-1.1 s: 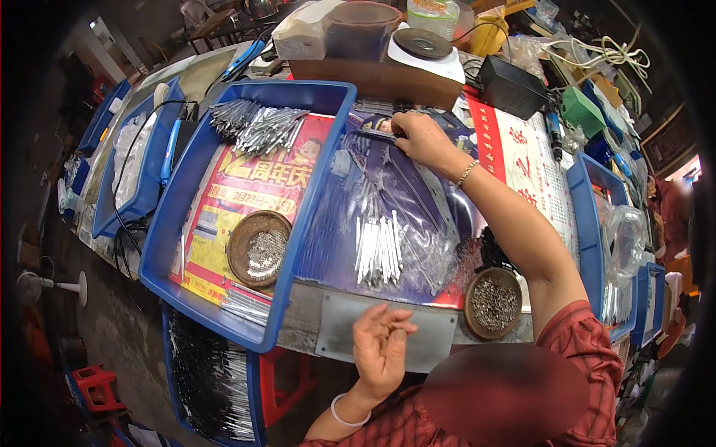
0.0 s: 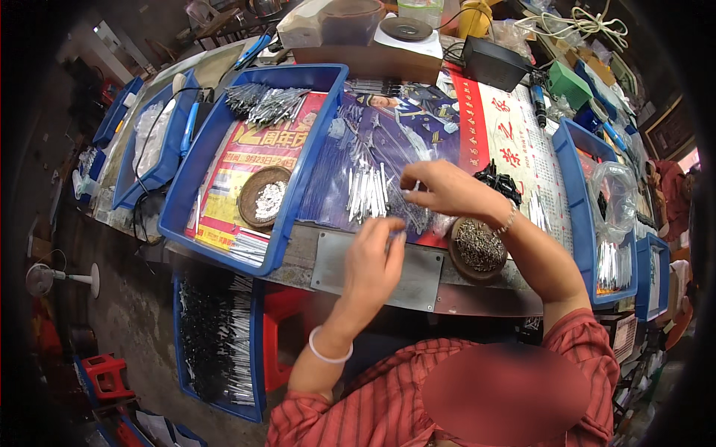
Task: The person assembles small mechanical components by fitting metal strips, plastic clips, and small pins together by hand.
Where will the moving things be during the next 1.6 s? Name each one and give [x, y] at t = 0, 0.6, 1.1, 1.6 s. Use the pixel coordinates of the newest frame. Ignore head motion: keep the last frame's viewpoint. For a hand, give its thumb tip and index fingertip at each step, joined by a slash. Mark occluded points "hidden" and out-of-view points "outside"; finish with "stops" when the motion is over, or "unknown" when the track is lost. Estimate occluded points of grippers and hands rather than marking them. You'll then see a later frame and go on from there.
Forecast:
small metal pin: hidden hidden [407, 197] [457, 310]
left hand: [397, 236]/[398, 227] [401, 183]/[396, 180] [409, 204]/[406, 199] [454, 318]/[458, 307]
right hand: [413, 194]/[412, 188] [477, 344]/[474, 328] [547, 226]/[549, 220] [537, 205]/[535, 191]

